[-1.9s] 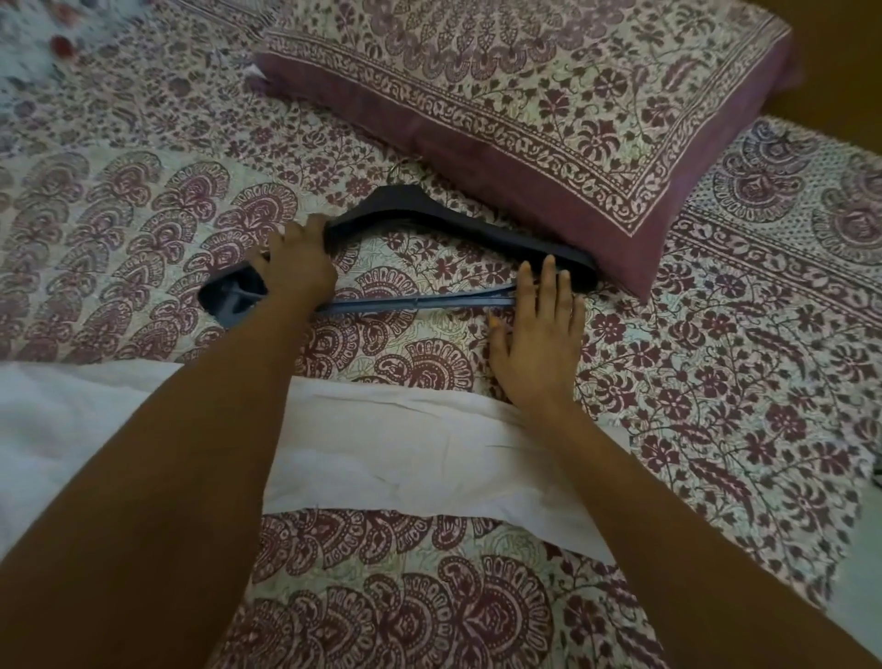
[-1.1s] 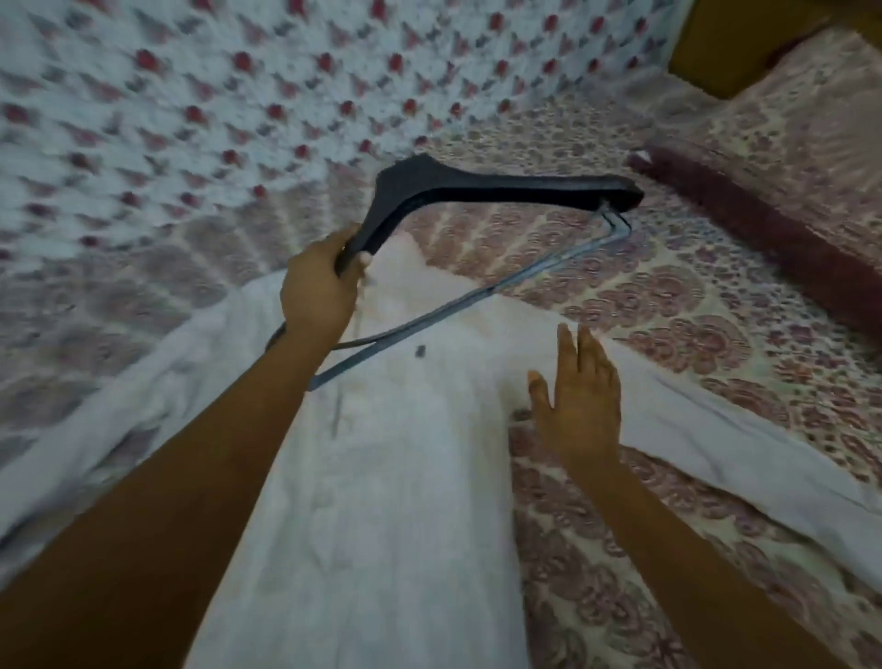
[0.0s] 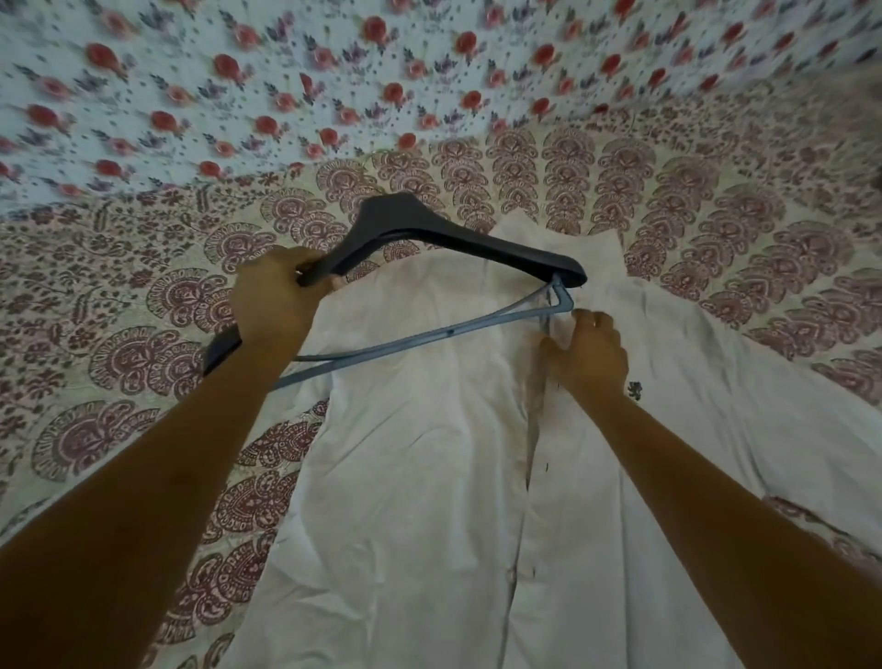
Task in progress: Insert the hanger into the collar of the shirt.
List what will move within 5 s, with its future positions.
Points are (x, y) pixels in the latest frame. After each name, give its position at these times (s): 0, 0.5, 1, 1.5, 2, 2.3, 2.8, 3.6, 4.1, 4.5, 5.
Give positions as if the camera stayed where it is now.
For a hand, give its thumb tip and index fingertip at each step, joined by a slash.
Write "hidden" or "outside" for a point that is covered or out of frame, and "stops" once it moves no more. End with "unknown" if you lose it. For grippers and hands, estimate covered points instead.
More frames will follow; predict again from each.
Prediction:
black plastic hanger: (395, 222) (392, 226) (550, 237) (555, 221) (579, 198) (574, 204) (573, 212) (545, 240) (548, 246) (545, 245) (558, 240)
white long-sleeved shirt: (517, 497) (514, 501) (528, 488) (519, 482) (525, 486) (518, 481) (505, 471) (534, 471) (529, 474) (530, 467) (523, 465)
left hand: (341, 273)/(329, 254) (341, 275)/(327, 255) (517, 268)/(505, 248) (515, 252)/(507, 223) (536, 338)/(509, 324) (500, 304)/(497, 323) (397, 245)/(417, 245) (562, 288)/(558, 279) (529, 244)/(500, 232) unknown
right hand: (545, 338)/(577, 317) (644, 307)/(637, 320) (599, 288)/(588, 299) (591, 262)/(621, 221) (632, 226)/(639, 221) (629, 232)/(634, 227) (625, 241)/(626, 232) (584, 256)/(591, 244) (574, 304)/(599, 295) (586, 280)/(589, 295) (603, 273)/(617, 247)

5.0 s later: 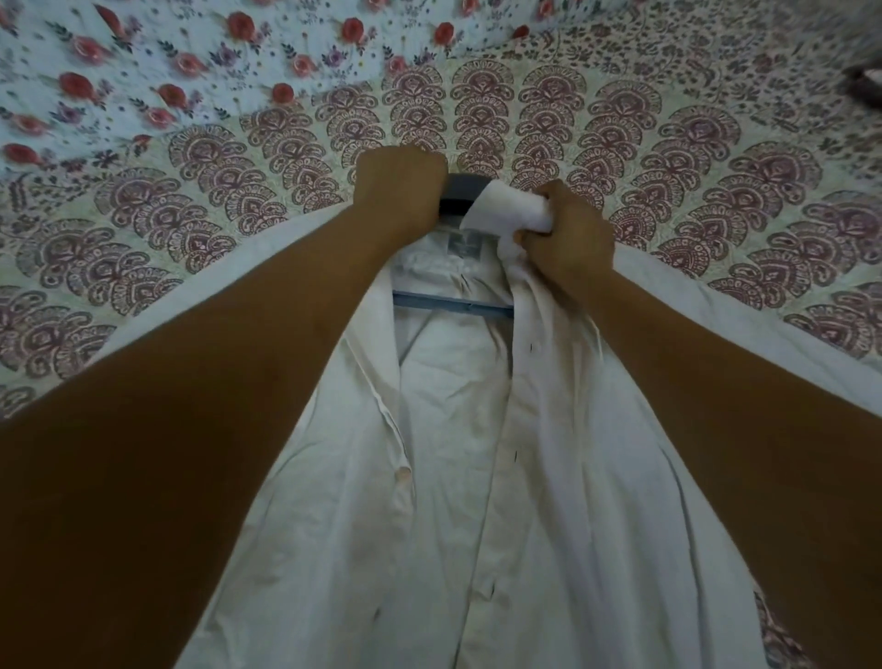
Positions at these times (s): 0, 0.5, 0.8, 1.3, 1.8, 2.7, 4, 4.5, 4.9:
black plastic hanger: (462, 194) (462, 183) (456, 184) (459, 221) (459, 221) (459, 221) (459, 221) (459, 221) hidden
white long-sleeved shirt: (469, 469) (469, 471) (468, 465) (468, 464) (469, 469) (477, 497) (462, 530) (451, 607) (424, 654)
left hand: (424, 194)/(435, 185) (403, 166)/(394, 178) (379, 132)/(405, 125) (427, 152)/(408, 153) (400, 162)/(382, 149) (458, 243)/(420, 223) (422, 516)/(416, 468) outside outside
right hand: (523, 231)/(539, 195) (543, 244)/(541, 205) (533, 241)/(532, 200) (521, 164)/(527, 214) (518, 181)/(516, 179) (471, 319)/(498, 276) outside/(506, 600) outside outside

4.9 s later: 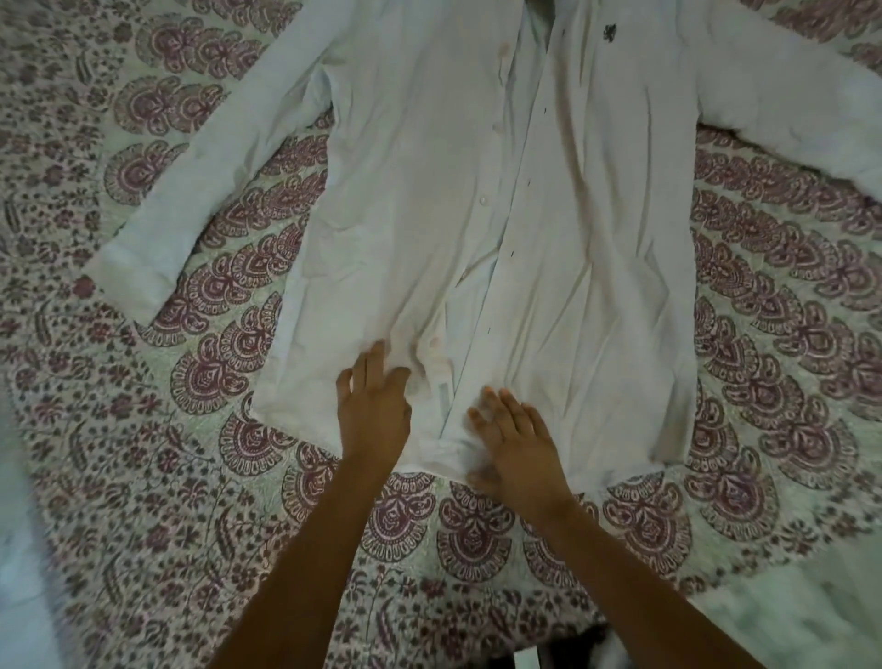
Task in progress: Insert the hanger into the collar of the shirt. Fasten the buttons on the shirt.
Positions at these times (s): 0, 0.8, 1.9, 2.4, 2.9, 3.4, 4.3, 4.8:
white long-sleeved shirt: (496, 193) (501, 221) (491, 259) (494, 257) (498, 271) (497, 279) (495, 283) (490, 286)
left hand: (397, 414)/(401, 386) (434, 434)/(430, 424) (457, 364)/(459, 354) (453, 365)/(458, 368) (479, 361)/(482, 360) (473, 358)/(478, 355) (476, 364)/(482, 356) (479, 357)/(483, 361)
right hand: (472, 494)/(480, 419) (486, 453)/(485, 426) (481, 379)/(505, 366) (492, 362)/(497, 365) (496, 368)/(489, 359) (502, 373)/(496, 365) (498, 368)/(483, 366) (480, 367)/(483, 367)

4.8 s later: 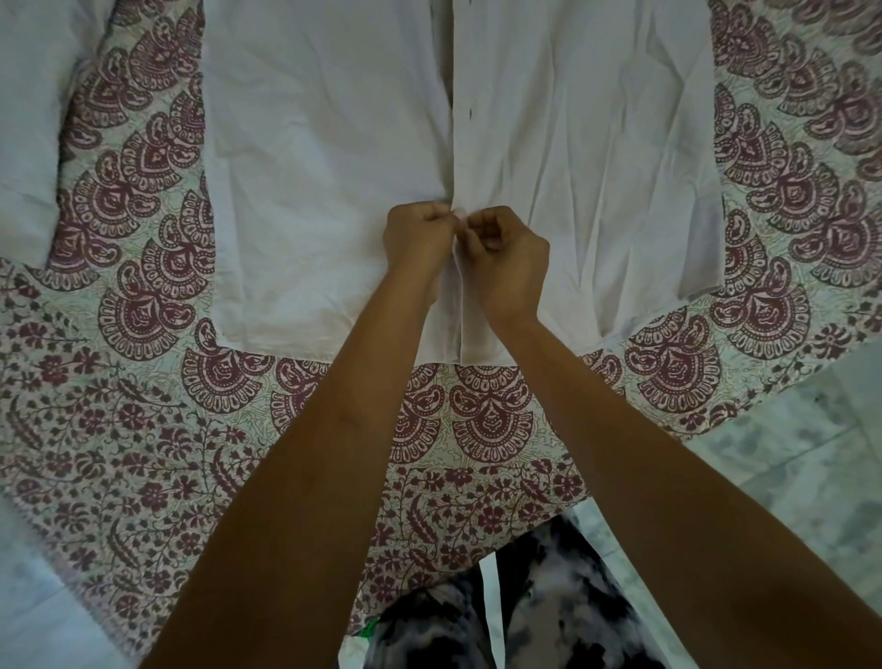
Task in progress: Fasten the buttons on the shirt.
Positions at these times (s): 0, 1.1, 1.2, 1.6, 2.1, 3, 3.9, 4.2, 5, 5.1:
white long-sleeved shirt: (458, 110) (456, 112) (459, 114) (455, 111) (454, 84) (466, 45) (456, 40) (450, 43) (445, 49) (446, 51)
left hand: (462, 217)/(468, 216) (457, 215)/(460, 216) (458, 216)/(461, 214) (458, 230)/(446, 207) (423, 177)/(426, 155) (435, 111)/(449, 116) (450, 113)/(456, 107) (443, 126)/(457, 110) (452, 116)/(456, 106) (455, 117)/(457, 107)
right hand: (465, 227)/(468, 227) (467, 226)/(462, 225) (469, 224)/(467, 223) (467, 218)/(460, 227) (477, 182)/(489, 163) (475, 126)/(470, 118) (479, 103)/(473, 115) (463, 113)/(464, 117) (464, 102)/(458, 108) (471, 111)/(464, 124)

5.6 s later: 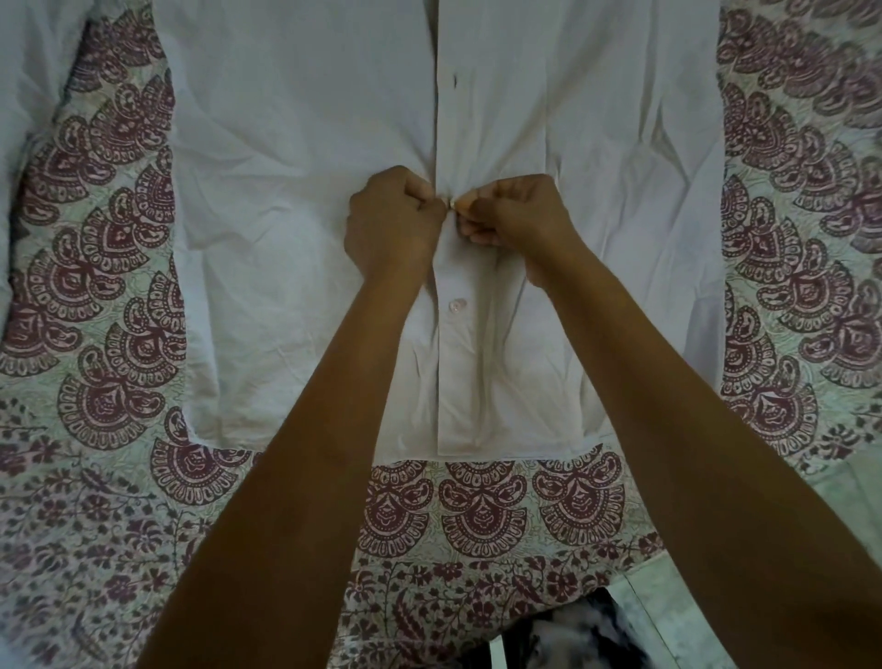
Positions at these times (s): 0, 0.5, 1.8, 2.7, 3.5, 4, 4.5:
white long-sleeved shirt: (445, 145) (439, 106) (441, 122) (458, 124) (457, 125) (458, 125) (447, 122)
left hand: (426, 198)/(434, 195) (409, 83)/(432, 63) (423, 74)/(429, 74) (440, 72)/(452, 76) (439, 74)/(452, 74) (439, 77)/(456, 71) (433, 83)/(452, 72)
right hand: (461, 204)/(462, 213) (412, 149)/(453, 78) (439, 79)/(449, 91) (477, 102)/(460, 89) (476, 102)/(458, 86) (482, 103)/(460, 86) (453, 85)/(456, 81)

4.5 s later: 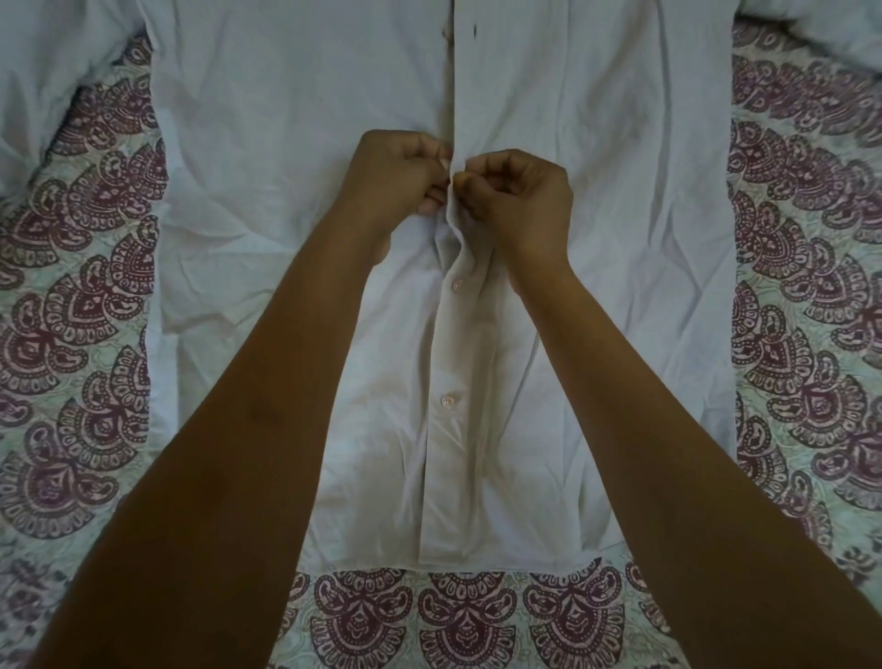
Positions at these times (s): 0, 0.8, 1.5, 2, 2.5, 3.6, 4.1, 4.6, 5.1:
white long-sleeved shirt: (449, 214) (440, 216) (444, 166) (460, 169) (460, 162) (455, 165) (457, 166) (456, 159) (455, 143)
left hand: (437, 174)/(458, 168) (444, 161)/(440, 161) (412, 93)/(416, 74) (442, 49)/(447, 36) (454, 21)/(462, 24) (457, 35)/(461, 37) (451, 40)/(458, 39) (421, 6)/outside outside
right hand: (458, 178)/(461, 174) (456, 160)/(448, 170) (453, 98)/(462, 65) (482, 40)/(481, 55) (484, 44)/(479, 58) (456, 35)/(465, 42) (471, 39)/(465, 53) (480, 25)/(469, 26) outside

